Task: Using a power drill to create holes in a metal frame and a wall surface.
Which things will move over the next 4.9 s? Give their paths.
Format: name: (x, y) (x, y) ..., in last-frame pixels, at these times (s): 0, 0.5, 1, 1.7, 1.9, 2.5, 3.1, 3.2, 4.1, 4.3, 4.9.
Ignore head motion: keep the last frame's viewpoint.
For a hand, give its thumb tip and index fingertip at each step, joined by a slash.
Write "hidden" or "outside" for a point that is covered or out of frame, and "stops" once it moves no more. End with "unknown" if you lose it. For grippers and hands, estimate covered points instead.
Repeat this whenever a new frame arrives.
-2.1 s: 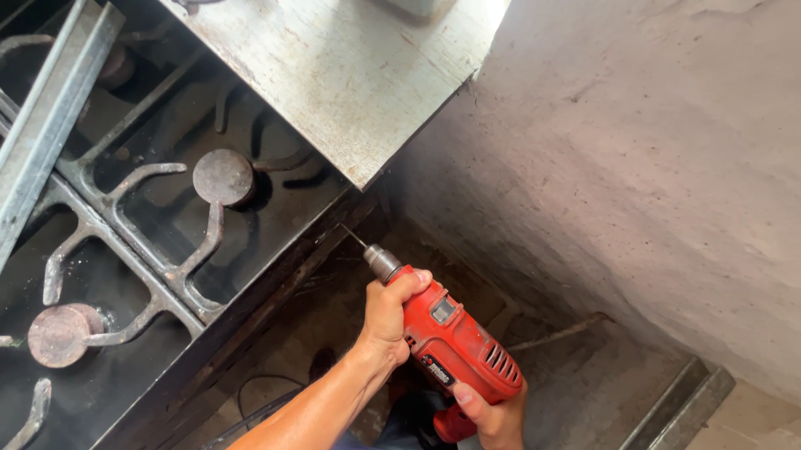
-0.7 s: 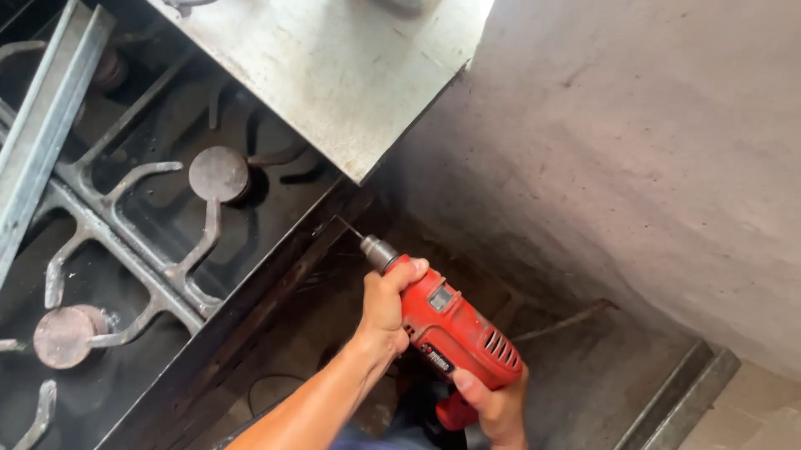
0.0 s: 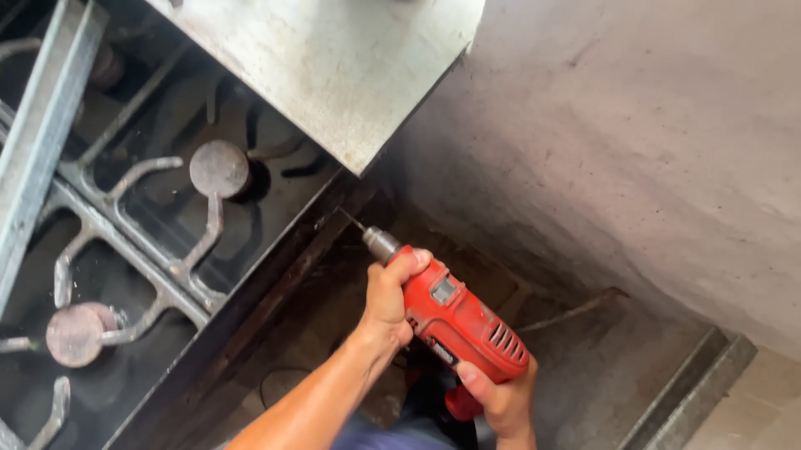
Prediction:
red power drill: (456, 318) (459, 326) (447, 295) (460, 295) (470, 299) (462, 288) (451, 287) (454, 293) (443, 288) (444, 302) (457, 275)
left hand: (424, 256)/(428, 267) (421, 257)/(429, 262) (413, 237)/(421, 244) (427, 235)/(433, 250) (443, 238)/(444, 248) (428, 232)/(431, 245) (417, 226)/(424, 238) (419, 236)/(430, 242) (423, 237)/(431, 242) (414, 244)/(431, 251) (423, 220)/(440, 225)
right hand: (461, 364)/(471, 335) (462, 368)/(482, 325) (454, 346)/(471, 313) (469, 342)/(473, 319) (478, 347)/(480, 305) (470, 335)/(467, 311) (470, 332)/(466, 279) (476, 336)/(476, 300) (474, 300)/(467, 266) (455, 351)/(480, 303) unknown

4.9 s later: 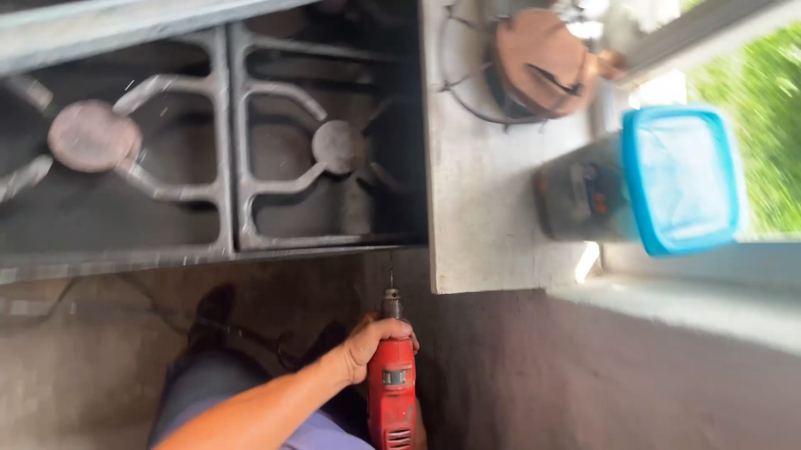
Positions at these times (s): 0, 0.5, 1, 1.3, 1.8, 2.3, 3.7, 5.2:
red power drill: (393, 387) (409, 389) (400, 383) (398, 381) (395, 377) (393, 362) (400, 367) (403, 374)
left hand: (407, 330)/(412, 343) (424, 345)/(405, 340) (409, 337)/(402, 332) (410, 340)/(395, 335) (412, 332)/(395, 326) (403, 244)/(377, 230) (359, 270)/(358, 267) (357, 267)/(356, 267)

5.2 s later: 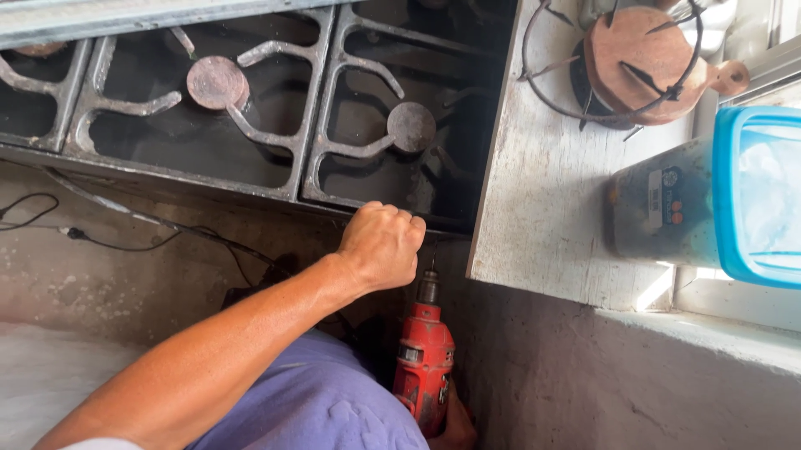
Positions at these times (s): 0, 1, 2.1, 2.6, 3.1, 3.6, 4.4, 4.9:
red power drill: (423, 365) (424, 364) (421, 362) (417, 366) (410, 367) (376, 359) outside outside
left hand: (402, 245)/(401, 244) (399, 245)/(402, 242) (401, 242)/(402, 241) (397, 234)/(397, 233) (412, 367)/(412, 328) (390, 372)/(399, 320) outside outside
right hand: (394, 394)/(444, 369) (398, 392)/(446, 369) (395, 394)/(443, 367) (384, 411)/(437, 364) (387, 413)/(433, 381) (377, 365)/(376, 352) (24, 123)/(36, 132) outside

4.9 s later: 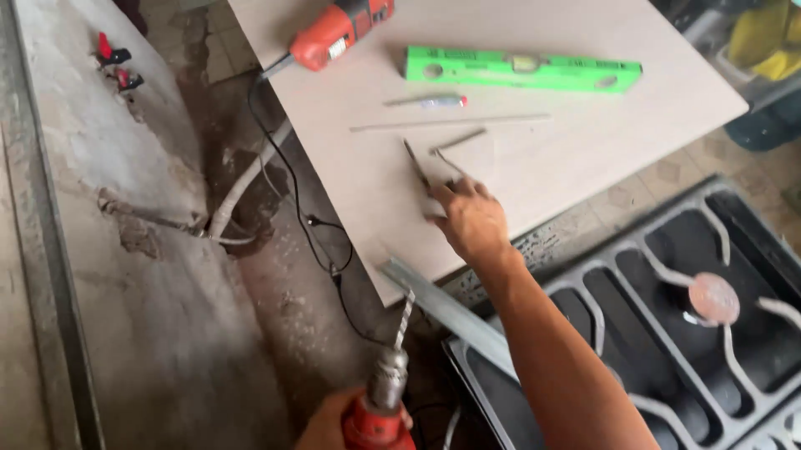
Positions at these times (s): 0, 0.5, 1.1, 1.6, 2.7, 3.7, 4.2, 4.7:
red power drill: (378, 425) (369, 386) outside outside outside (358, 405) outside outside
metal chuck key: (451, 188) (464, 188) (464, 440) outside outside (462, 178) hidden hidden
left hand: (407, 448)/(405, 418) (391, 412)/(390, 383) outside outside outside (378, 413)/(384, 423) outside outside
right hand: (432, 220)/(433, 190) (478, 193)/(477, 194) (479, 441)/(496, 441) outside outside (443, 227)/(460, 200) outside outside

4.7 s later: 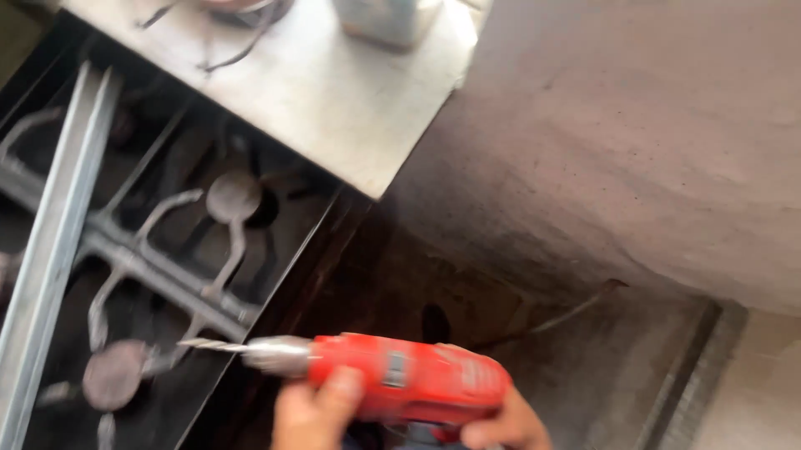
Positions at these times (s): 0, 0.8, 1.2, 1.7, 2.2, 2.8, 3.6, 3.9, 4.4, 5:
red power drill: (403, 378) (473, 294) (465, 289) (471, 323) (468, 316) (470, 315) (467, 317) (454, 307) (454, 303) (459, 294)
left hand: (382, 369)/(374, 340) (451, 259)/(436, 259) (442, 255)/(429, 255) (323, 189)/(330, 187) (323, 180)/(333, 197) (324, 182)/(342, 199) (318, 186)/(336, 200) (323, 267)/(320, 255) (324, 264)/(321, 253) (371, 283)/(367, 273)
right hand: (459, 441)/(398, 365) (491, 337)/(473, 301) (482, 338)/(468, 307) (483, 368)/(480, 342) (485, 360)/(481, 337) (485, 360)/(483, 325) (488, 363)/(474, 344) (479, 352)/(470, 312) (480, 351)/(466, 340) (480, 339)/(479, 298)

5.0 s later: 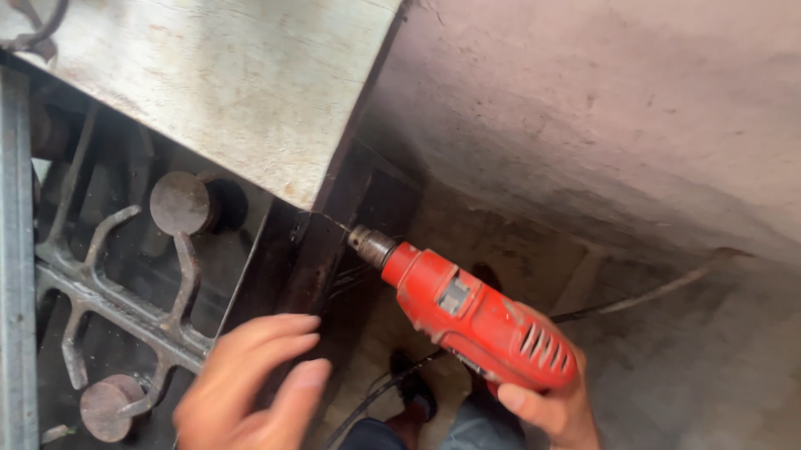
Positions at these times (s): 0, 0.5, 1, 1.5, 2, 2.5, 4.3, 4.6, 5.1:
red power drill: (476, 319) (487, 340) (516, 291) (512, 312) (513, 304) (503, 299) (511, 313) (494, 310) (497, 299)
left hand: (326, 349)/(319, 333) (442, 294)/(448, 286) (284, 309)/(253, 288) (305, 280)/(284, 302) (306, 284)/(286, 296) (385, 226)/(413, 211) (454, 263)/(463, 262) (447, 257)/(458, 256) (438, 248)/(446, 247)
right hand: (505, 392)/(507, 317) (553, 380)/(503, 353) (585, 313)/(525, 326) (576, 347)/(510, 381) (579, 330)/(518, 352) (580, 322)/(523, 320) (584, 328)/(549, 299) (541, 355)/(531, 329) (567, 310)/(531, 285)

